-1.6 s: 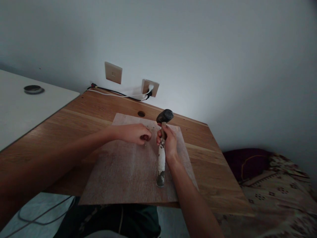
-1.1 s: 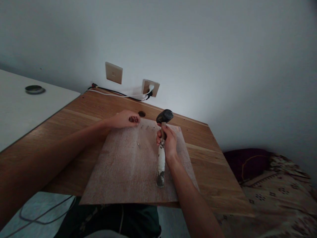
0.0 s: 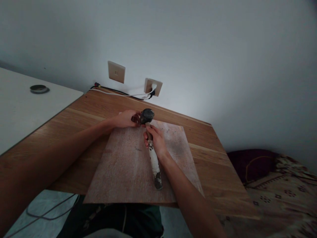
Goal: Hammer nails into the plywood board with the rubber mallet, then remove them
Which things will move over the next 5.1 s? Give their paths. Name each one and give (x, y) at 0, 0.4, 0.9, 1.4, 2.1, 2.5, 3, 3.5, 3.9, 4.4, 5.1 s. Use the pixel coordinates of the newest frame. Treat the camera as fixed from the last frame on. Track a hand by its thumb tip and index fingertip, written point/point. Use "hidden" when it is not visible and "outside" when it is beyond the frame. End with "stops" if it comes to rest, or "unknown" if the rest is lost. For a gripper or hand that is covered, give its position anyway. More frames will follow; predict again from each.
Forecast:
small metal nail: (138, 149) (138, 149) (138, 149) (138, 149) (138, 149) (138, 149) (138, 149) (136, 146) (133, 121) (137, 123) hidden
left hand: (141, 126)/(143, 121) (141, 125)/(143, 120) (142, 126)/(143, 121) (141, 126)/(146, 120) (139, 126)/(144, 121) (140, 126)/(146, 120) (140, 125)/(140, 121) (134, 146)/(134, 147) (126, 123)/(129, 125) (132, 124)/(136, 127) (134, 126)/(141, 121)
right hand: (145, 126)/(144, 128) (147, 125)/(146, 128) (145, 126)/(145, 129) (145, 127)/(143, 129) (149, 126)/(146, 127) (144, 128)/(143, 130) (153, 124)/(149, 125) (157, 124)/(153, 124) (155, 124)/(151, 125) (148, 125)/(145, 127) (140, 126)/(138, 128)

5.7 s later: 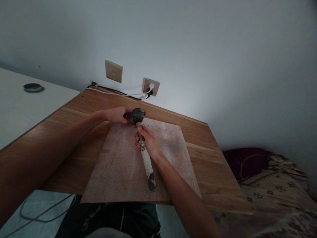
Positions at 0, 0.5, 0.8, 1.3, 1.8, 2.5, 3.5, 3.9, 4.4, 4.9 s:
rubber mallet with white handle: (143, 147) (143, 147) (145, 146) (142, 147) (147, 145) (157, 165) (170, 160) stops
plywood board: (144, 157) (144, 157) (144, 157) (144, 157) (144, 157) (144, 157) (187, 164) (199, 164) (176, 163) (148, 156)
small metal nail: hidden hidden (134, 123) (138, 122) (144, 121) stops
left hand: (131, 125)/(137, 121) (132, 126)/(138, 121) (131, 125)/(136, 122) (130, 125)/(137, 120) (131, 125)/(137, 122) (131, 126)/(137, 121) (152, 131)/(152, 122) (172, 132)/(172, 126) (148, 125)/(147, 123) (126, 114)/(126, 115)
right hand: (136, 126)/(134, 129) (136, 126)/(136, 130) (141, 124)/(138, 126) (135, 127)/(135, 131) (145, 125)/(142, 125) (169, 146)/(164, 150) (211, 187)/(206, 182) (245, 196)/(242, 191) (225, 197)/(223, 188) (196, 170)/(195, 166)

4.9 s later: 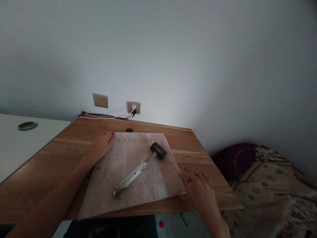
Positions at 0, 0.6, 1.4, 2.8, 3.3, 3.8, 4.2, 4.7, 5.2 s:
plywood board: (135, 169) (130, 169) (132, 168) (132, 169) (135, 163) stops
left hand: (115, 135)/(115, 136) (121, 132)/(122, 133) (121, 131)/(122, 133) (120, 151)/(126, 134) (124, 138)/(127, 133) (123, 136)/(125, 137) (120, 135)/(125, 136) (126, 135)/(127, 136) (124, 136)/(126, 138)
right hand: (182, 175)/(182, 171) (159, 127)/(157, 128) (158, 129)/(156, 132) (153, 146)/(152, 138) (152, 131)/(153, 125) (156, 134)/(155, 128) (157, 136)/(155, 129) (159, 135)/(154, 129) (156, 131)/(154, 125)

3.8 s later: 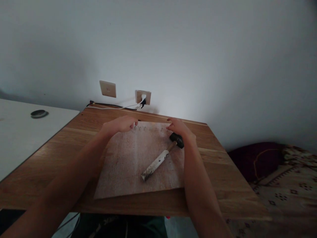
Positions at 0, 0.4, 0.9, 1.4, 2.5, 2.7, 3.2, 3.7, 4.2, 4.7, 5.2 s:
left hand: (131, 128)/(134, 128) (128, 126)/(133, 128) (134, 127)/(136, 128) (133, 128)/(134, 130) (140, 118)/(138, 122) (140, 127)/(139, 127) (140, 129)/(140, 128) (141, 117)/(140, 122) (144, 129)/(145, 129) (144, 118)/(141, 119) (151, 123)/(146, 128)
right hand: (167, 127)/(166, 121) (168, 129)/(165, 121) (170, 128)/(165, 122) (167, 123)/(165, 118) (161, 129)/(162, 131) (162, 129)/(162, 130) (168, 108)/(169, 113) (154, 129)/(156, 130) (155, 128)/(156, 129) (158, 113)/(160, 118) (150, 127)/(151, 130)

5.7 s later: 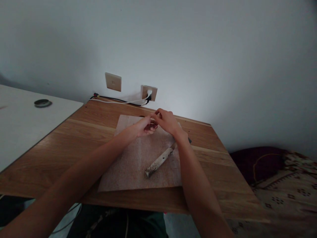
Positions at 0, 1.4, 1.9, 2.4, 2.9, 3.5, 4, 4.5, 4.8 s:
bunch of small metal nails: (151, 126) (150, 131) (150, 132) (139, 125) (145, 125) (150, 134) (149, 132) (134, 109) (131, 107)
left hand: (155, 114)/(154, 121) (151, 137)/(150, 137) (148, 136)/(152, 138) (137, 131)/(140, 132) (145, 131)/(148, 132) (156, 139)/(152, 140) (149, 139)/(149, 140) (139, 104)/(139, 102) (133, 100)/(131, 98)
right hand: (153, 113)/(154, 116) (154, 106)/(155, 111) (152, 111)/(154, 113) (151, 112)/(153, 113) (151, 113)/(152, 113) (156, 112)/(157, 111) (156, 113)/(156, 112) (142, 154)/(141, 143) (142, 154)/(136, 148)

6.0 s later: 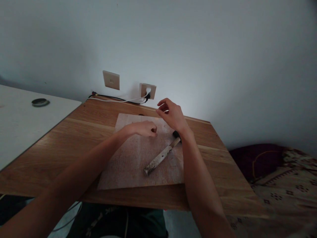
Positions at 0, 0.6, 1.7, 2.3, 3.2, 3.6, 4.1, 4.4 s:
bunch of small metal nails: (154, 131) (155, 135) (154, 134) (150, 137) stops
left hand: (155, 137)/(152, 137) (151, 138)/(155, 142) (151, 136)/(156, 139) (153, 132)/(155, 134) (153, 134)/(153, 135) (151, 120)/(153, 120) (108, 163)/(112, 155) (105, 163)/(107, 153)
right hand: (157, 110)/(157, 107) (155, 112)/(156, 109) (154, 113)/(154, 110) (154, 112)/(155, 110) (154, 112)/(155, 110) (157, 111)/(157, 108) (173, 134)/(172, 131) (190, 168)/(190, 161)

